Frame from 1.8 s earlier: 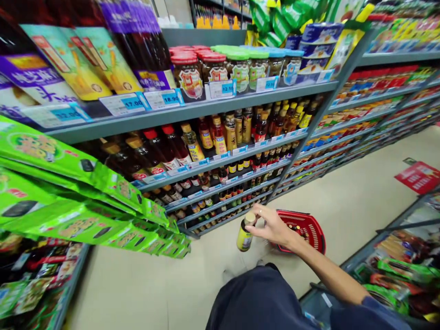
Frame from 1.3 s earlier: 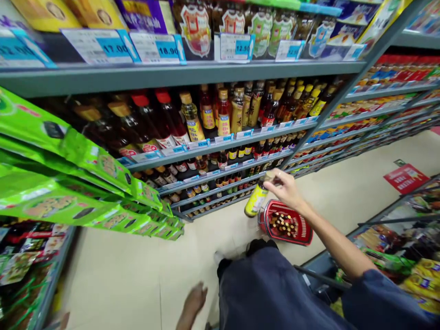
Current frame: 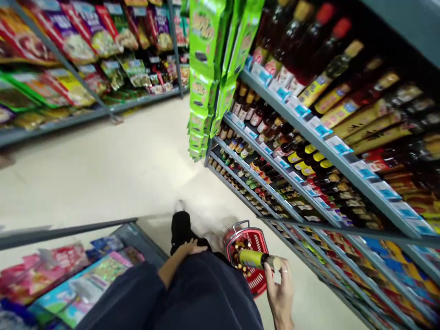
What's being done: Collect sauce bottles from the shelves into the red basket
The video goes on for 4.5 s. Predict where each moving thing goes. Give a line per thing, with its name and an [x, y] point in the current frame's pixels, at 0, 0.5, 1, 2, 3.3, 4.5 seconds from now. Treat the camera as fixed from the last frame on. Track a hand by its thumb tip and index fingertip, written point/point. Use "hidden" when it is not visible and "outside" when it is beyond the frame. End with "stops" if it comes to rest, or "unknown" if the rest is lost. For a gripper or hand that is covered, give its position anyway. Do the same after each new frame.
yellow-label sauce bottle: [256, 259] [230, 237] [226, 239] [249, 243] [238, 245] [237, 236]
right hand: [268, 268]/[268, 263] [243, 245]/[244, 240] [237, 244]/[239, 238] [258, 249]/[260, 234] [244, 251]/[247, 236] [248, 237]/[246, 226]

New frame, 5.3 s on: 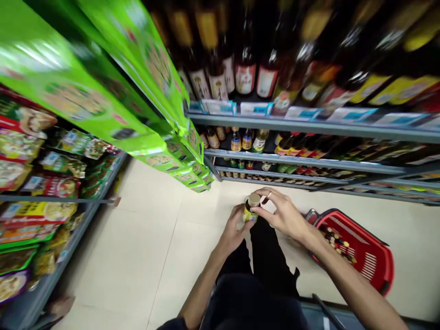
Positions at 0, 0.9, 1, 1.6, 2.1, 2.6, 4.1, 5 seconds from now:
yellow-label sauce bottle: [250, 210] [221, 166] [222, 166] [223, 163] [221, 161] [223, 161] [224, 158] [225, 154]
left hand: [252, 221]/[252, 206] [223, 172]/[220, 165] [223, 171]/[221, 164] [225, 167]/[221, 161] [223, 166]/[219, 159] [226, 166]/[221, 158] [225, 168]/[220, 162] [219, 165]/[221, 163]
right hand: [253, 208]/[253, 196] [221, 171]/[219, 165] [221, 170]/[220, 163] [222, 164]/[220, 158] [218, 160]/[219, 155] [219, 161]/[218, 155] [225, 171]/[226, 165] [223, 169]/[220, 164]

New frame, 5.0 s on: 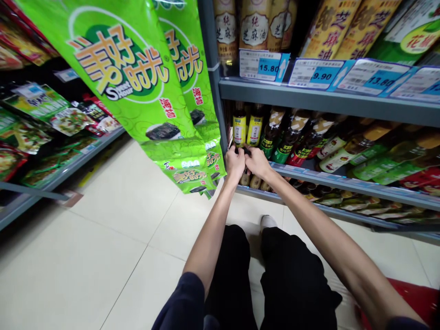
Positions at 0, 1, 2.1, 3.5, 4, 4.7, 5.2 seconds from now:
left hand: [240, 149]/[243, 147] [241, 147]/[240, 139] [239, 162]/[234, 151] unknown
right hand: [246, 156]/[241, 148] [243, 154]/[239, 145] [245, 157]/[244, 155] outside outside unknown

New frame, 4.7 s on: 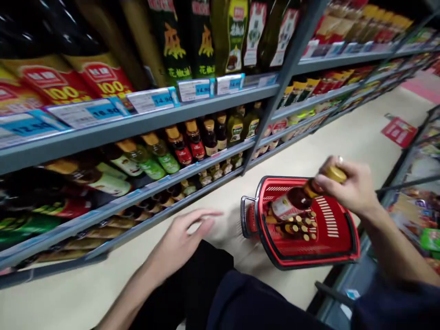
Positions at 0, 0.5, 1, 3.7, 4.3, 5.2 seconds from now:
amber bottle with red-and-white label: [300, 197] [202, 191] [107, 209] [144, 276] hidden hidden
left hand: [218, 224]/[223, 218] [215, 237]/[211, 190] [155, 273]/[143, 207] [148, 300]/[149, 268] unknown
right hand: [318, 179]/[333, 186] [168, 116]/[217, 133] [77, 194]/[99, 152] [142, 275]/[138, 260] unknown

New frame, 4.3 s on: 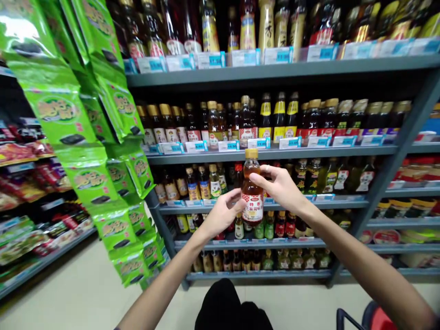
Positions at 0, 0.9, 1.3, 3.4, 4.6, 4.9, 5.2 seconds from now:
amber bottle with red-and-white label: [252, 190] [248, 180] [235, 156] [188, 124] [184, 126] stops
left hand: [247, 201]/[253, 191] [246, 188]/[251, 182] [228, 173]/[233, 165] unknown
right hand: [251, 175]/[248, 176] [247, 163]/[245, 160] [233, 136]/[234, 137] [180, 110]/[186, 113] [181, 127]/[184, 112] [184, 125]/[192, 121] [184, 131]/[190, 129]

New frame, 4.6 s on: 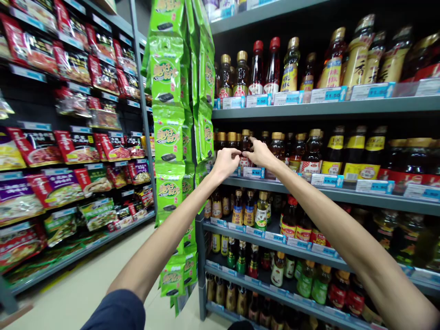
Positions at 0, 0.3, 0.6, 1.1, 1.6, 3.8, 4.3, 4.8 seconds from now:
yellow-label sauce bottle: hidden hidden hidden hidden hidden hidden outside [281, 262]
left hand: [237, 157]/[244, 154] [237, 158]/[242, 154] [237, 159]/[241, 156] [244, 167]/[245, 168] [241, 161]/[241, 162] unknown
right hand: [243, 154]/[247, 140] [246, 152]/[252, 147] [246, 157]/[249, 155] [262, 167]/[260, 170] [247, 156]/[252, 157] unknown

